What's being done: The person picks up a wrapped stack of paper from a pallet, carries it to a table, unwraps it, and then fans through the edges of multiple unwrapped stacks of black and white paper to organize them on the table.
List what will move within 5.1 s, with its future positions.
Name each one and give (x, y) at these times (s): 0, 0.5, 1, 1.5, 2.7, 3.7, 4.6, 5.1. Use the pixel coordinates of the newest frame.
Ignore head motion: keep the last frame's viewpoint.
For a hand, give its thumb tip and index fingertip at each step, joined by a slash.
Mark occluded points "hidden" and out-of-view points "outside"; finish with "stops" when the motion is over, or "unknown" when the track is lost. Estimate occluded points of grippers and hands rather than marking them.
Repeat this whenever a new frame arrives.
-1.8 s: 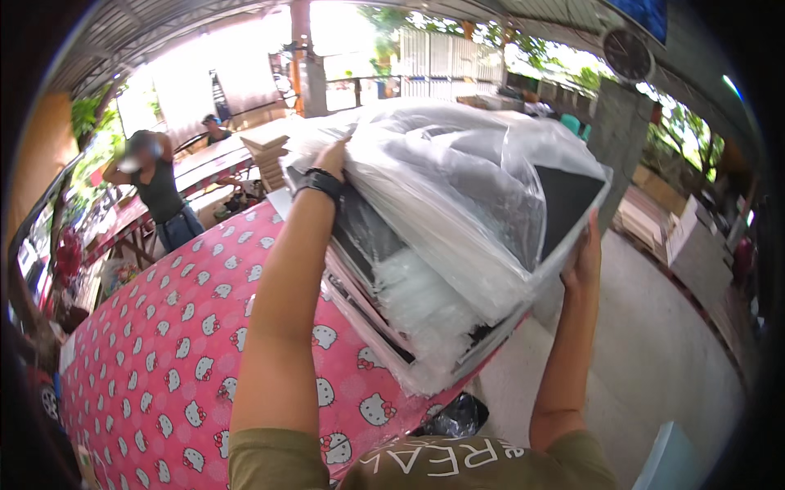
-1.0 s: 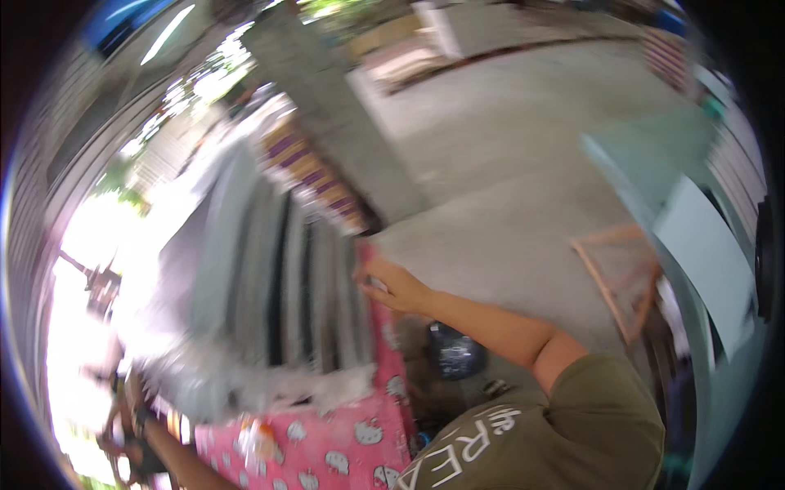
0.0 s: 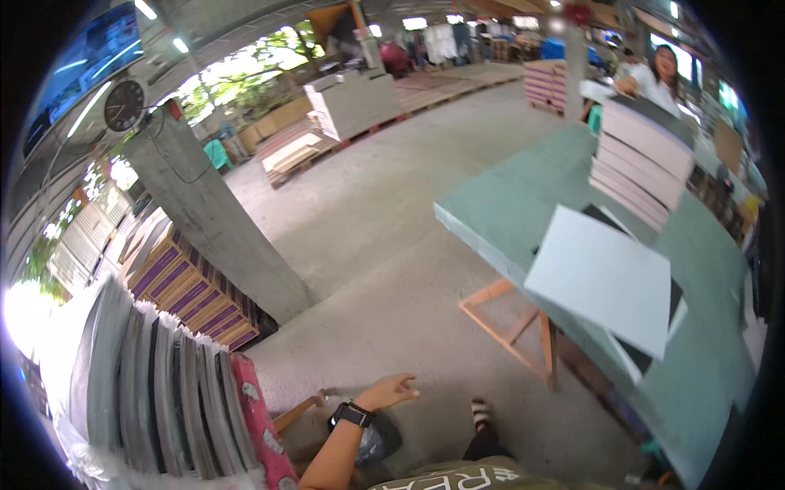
left hand: (417, 395)/(414, 379) (357, 396)/(355, 398) (291, 328)/(294, 327) (347, 285)/(349, 288) (345, 238)/(346, 241) (336, 80)/(334, 75) unknown
right hand: (521, 429)/(522, 428) (434, 283)/(434, 281) (366, 279)/(367, 278) (405, 278)/(408, 276) (362, 219)/(364, 219) (436, 194)/(438, 198) (417, 197)/(417, 201) (440, 175)/(441, 179)

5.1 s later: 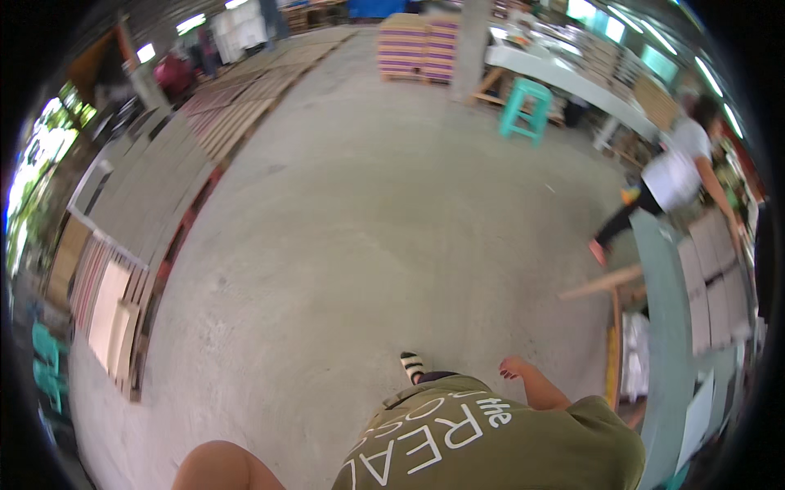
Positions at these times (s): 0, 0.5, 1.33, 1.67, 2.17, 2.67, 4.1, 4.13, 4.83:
thick stack of black boards: hidden hidden (139, 122) (139, 122) (139, 122) (139, 122) (146, 137) (146, 137) (151, 116)
right hand: (496, 366)/(496, 368) (335, 254)/(338, 254) (274, 203)/(275, 206) (185, 186)/(188, 188) (250, 169)/(249, 170) (227, 120)/(229, 122) (156, 125)/(156, 128) (156, 125)/(156, 128) (176, 115)/(175, 121)

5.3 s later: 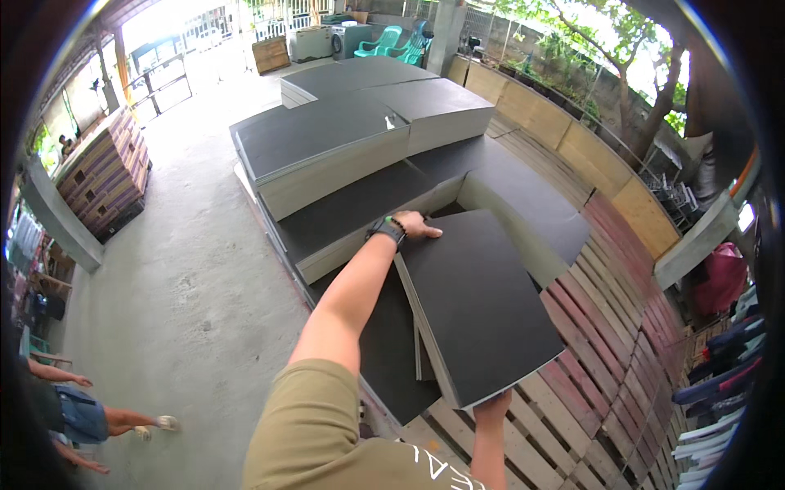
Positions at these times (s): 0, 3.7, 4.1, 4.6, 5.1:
thick stack of black boards: (478, 306) (125, 379) (90, 355) (72, 325) (59, 335)
left hand: (442, 236)/(417, 227) (119, 431)/(124, 423) (85, 394)/(94, 386) (62, 355)/(69, 348) (52, 365)/(59, 362)
right hand: (509, 374)/(496, 360) (129, 332)/(132, 338) unknown

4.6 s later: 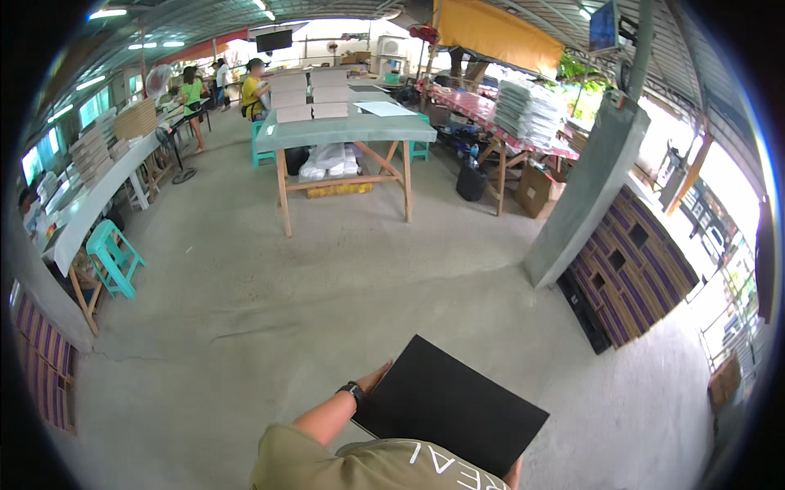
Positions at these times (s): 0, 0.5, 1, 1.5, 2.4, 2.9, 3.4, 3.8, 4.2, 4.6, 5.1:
thick stack of black boards: (451, 407) (435, 290) (418, 216) (390, 156) (358, 118) (336, 126) (342, 127) (351, 121) (384, 110) (408, 124) (404, 112)
thinner stack of black boards: hidden hidden hidden hidden (373, 123) (355, 130) (345, 117) stops
left hand: (387, 357)/(405, 370) (373, 268)/(384, 282) (374, 195)/(384, 208) (347, 164)/(355, 171) (322, 116)/(326, 123) (309, 125)/(308, 136) (311, 123)/(311, 133) (319, 114)/(318, 122) (369, 111)/(355, 111) (395, 116)/(377, 111) (393, 108)/(373, 106)

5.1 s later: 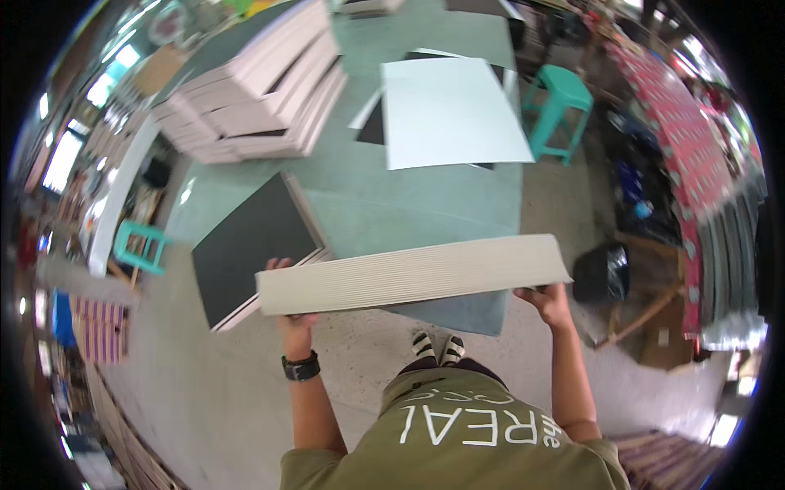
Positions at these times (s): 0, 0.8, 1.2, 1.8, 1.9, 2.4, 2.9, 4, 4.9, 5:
thick stack of black boards: (415, 276) (463, 259) (463, 261) (464, 263) (465, 264) (463, 262) (463, 262) (458, 266) stops
left hand: (320, 315)/(277, 263) (432, 253)/(396, 237) (432, 256)/(397, 239) (434, 257)/(396, 240) (434, 256)/(396, 240) (430, 252)/(397, 235) (430, 251)/(400, 234) (430, 250)/(400, 238) (425, 243)/(401, 235) (425, 243)/(400, 235)
right hand: (516, 291)/(526, 259) (552, 318)/(567, 254) (548, 329)/(572, 265) (560, 331)/(577, 273) (565, 329)/(576, 267) (562, 327)/(574, 267) (581, 315)/(575, 261) (562, 318)/(568, 264) (571, 303)/(562, 249) (569, 303)/(562, 250)

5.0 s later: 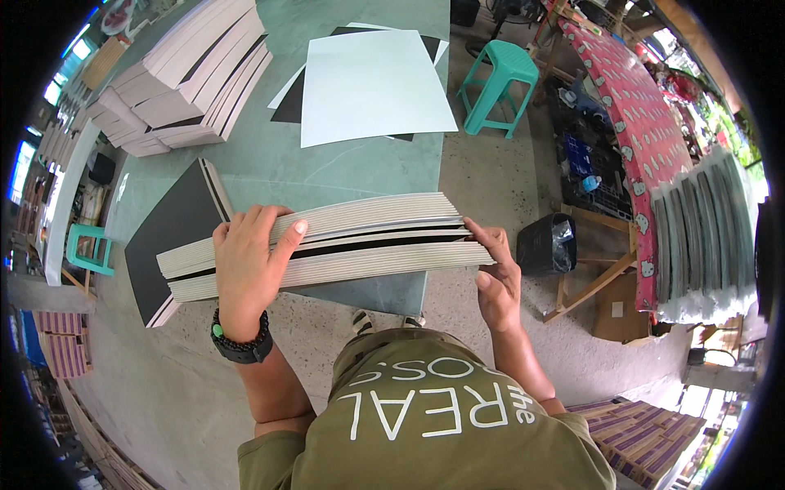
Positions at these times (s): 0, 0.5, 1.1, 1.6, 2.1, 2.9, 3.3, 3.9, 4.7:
thick stack of black boards: (334, 245) (333, 244) (334, 241) (329, 242) (329, 240) (329, 243) (325, 244) (292, 260) (292, 256)
left hand: (302, 223)/(283, 217) (301, 222)/(282, 216) (302, 220)/(284, 217) (297, 218)/(283, 216) (297, 218)/(283, 216) (295, 216)/(282, 217) (294, 216)/(284, 218) (217, 228)/(211, 208) (156, 302)/(149, 316)
right hand: (476, 282)/(469, 222) (475, 282)/(469, 225) (476, 274)/(462, 214) (485, 259)/(463, 213) (475, 267)/(459, 212) (466, 269)/(454, 213) (454, 266)/(451, 209) (388, 266)/(337, 196) (401, 271)/(356, 203)

